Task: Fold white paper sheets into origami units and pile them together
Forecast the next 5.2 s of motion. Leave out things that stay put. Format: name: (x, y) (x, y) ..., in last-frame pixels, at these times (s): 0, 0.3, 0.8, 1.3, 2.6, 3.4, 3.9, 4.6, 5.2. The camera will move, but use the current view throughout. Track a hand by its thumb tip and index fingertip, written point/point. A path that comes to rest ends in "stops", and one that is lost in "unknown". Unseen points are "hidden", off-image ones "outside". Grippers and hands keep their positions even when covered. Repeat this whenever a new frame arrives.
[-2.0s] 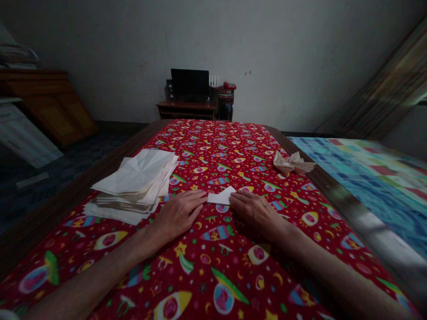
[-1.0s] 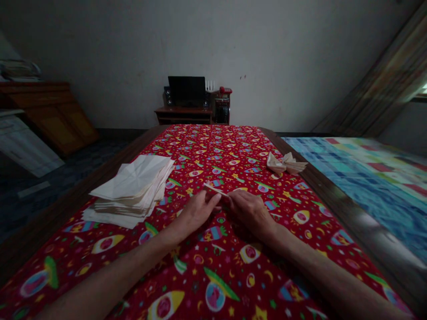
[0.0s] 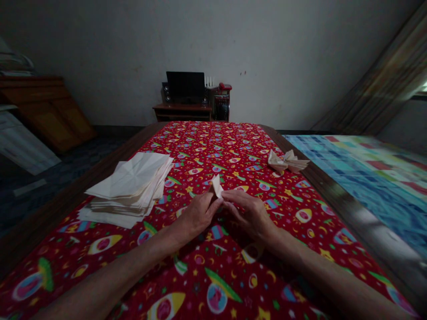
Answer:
folded white paper: (218, 188) (218, 189) (219, 186) (214, 191) (220, 209) (222, 216) stops
left hand: (221, 199)/(220, 205) (220, 199)/(220, 205) (220, 197)/(219, 205) (213, 200)/(217, 204) (218, 200)/(221, 204) (213, 213)/(223, 206) (214, 215)/(219, 211) (215, 225)/(219, 223) (214, 224)/(221, 215)
right hand: (227, 205)/(218, 199) (227, 204)/(218, 200) (226, 199)/(225, 199) (228, 197)/(229, 203) (231, 209)/(223, 203) (232, 209)/(229, 211) (231, 211)/(229, 212) (231, 216)/(227, 213) (232, 227)/(222, 219)

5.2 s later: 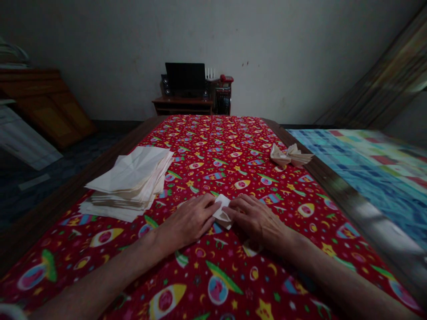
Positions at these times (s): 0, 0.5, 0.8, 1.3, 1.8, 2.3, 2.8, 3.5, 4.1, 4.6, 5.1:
left hand: (215, 217)/(222, 209) (215, 216)/(223, 202) (219, 218)/(222, 215) (216, 222)/(225, 225) (215, 227)/(224, 224) (217, 222)/(225, 216) (219, 220)/(223, 216) (214, 209)/(209, 211) (209, 207)/(212, 204) (203, 219)/(226, 209) (196, 223)/(221, 210)
right hand: (234, 221)/(223, 213) (232, 219)/(226, 213) (233, 218)/(226, 213) (233, 223)/(225, 216) (235, 228)/(227, 221) (233, 224)/(227, 221) (232, 222)/(229, 222) (233, 205)/(238, 210) (233, 205)/(240, 209) (234, 204)/(240, 208) (237, 206)/(243, 208)

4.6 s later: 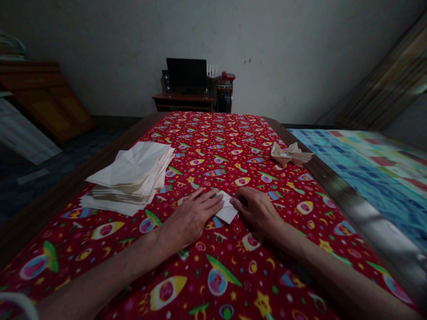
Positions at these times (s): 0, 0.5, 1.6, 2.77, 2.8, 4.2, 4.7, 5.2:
folded white paper: (225, 207) (227, 207) (223, 206) (230, 199) (228, 198) (223, 202) stops
left hand: (204, 214)/(226, 205) (196, 218)/(221, 206) (197, 204)/(209, 205) (227, 202)/(228, 185) (226, 201)/(226, 184) (218, 202)/(220, 205) stops
right hand: (234, 200)/(240, 205) (237, 202)/(243, 205) (235, 202)/(235, 201) (235, 186)/(237, 193) (234, 188)/(237, 196) (232, 212)/(226, 216) stops

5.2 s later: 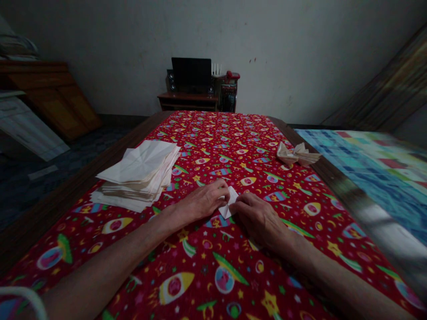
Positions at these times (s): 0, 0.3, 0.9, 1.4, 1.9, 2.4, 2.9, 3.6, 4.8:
left hand: (226, 201)/(228, 203) (226, 201)/(227, 202) (221, 200)/(222, 201) (220, 204)/(225, 203) (227, 206)/(218, 210) (224, 206)/(223, 211) (223, 205)/(222, 211) (220, 207)/(220, 213) (220, 209)/(230, 211)
right hand: (238, 211)/(232, 214) (239, 211)/(233, 215) (233, 210)/(230, 210) (234, 213)/(227, 213) (232, 212)/(228, 210) (232, 212)/(228, 210) (232, 212)/(228, 210) (231, 216)/(229, 220) (240, 218)/(238, 222)

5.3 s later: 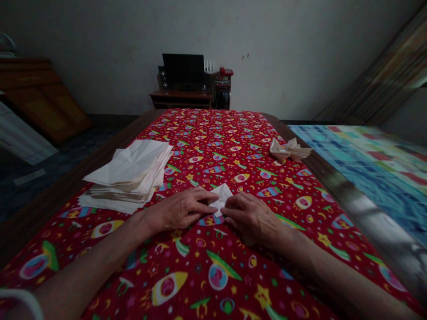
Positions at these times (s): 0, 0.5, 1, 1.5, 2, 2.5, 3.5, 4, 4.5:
folded white paper: (221, 198) (221, 198) (222, 193) (222, 192) (225, 194) (222, 193) (217, 190) (219, 185) (220, 184)
left hand: (205, 212)/(221, 213) (212, 213)/(220, 206) (214, 194)/(214, 198) (216, 190)/(211, 195) (215, 202)/(229, 193) (212, 210)/(222, 196) (211, 183)/(210, 191) (220, 187)/(220, 189) (222, 186)/(225, 180)
right hand: (226, 219)/(223, 217) (224, 219)/(222, 211) (229, 200)/(229, 204) (230, 193)/(235, 199) (231, 195)/(233, 196) (242, 216)/(225, 203) (224, 195)/(225, 199) (227, 192)/(219, 192) (229, 189)/(221, 189)

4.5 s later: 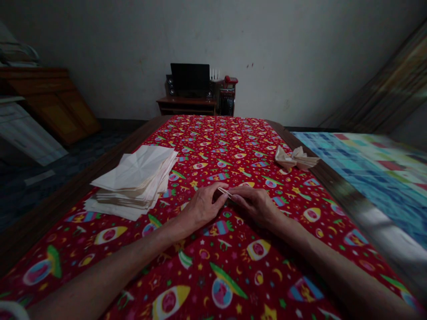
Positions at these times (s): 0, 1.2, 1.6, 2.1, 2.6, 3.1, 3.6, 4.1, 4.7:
folded white paper: (225, 193) (228, 205) (230, 205) (229, 207) (228, 204) stops
left hand: (227, 194)/(230, 188) (223, 207)/(227, 208) (224, 210)/(233, 201) (219, 211)/(233, 202) (211, 218)/(223, 210) (207, 223)/(230, 216) (225, 208)/(227, 208) (223, 201)/(219, 206) (227, 207)/(221, 205)
right hand: (234, 198)/(226, 198) (239, 208)/(235, 208) (240, 210)/(232, 203) (240, 208)/(231, 201) (244, 216)/(235, 209) (244, 223)/(227, 215) (239, 209)/(236, 209) (236, 201)/(239, 206) (242, 206)/(242, 207)

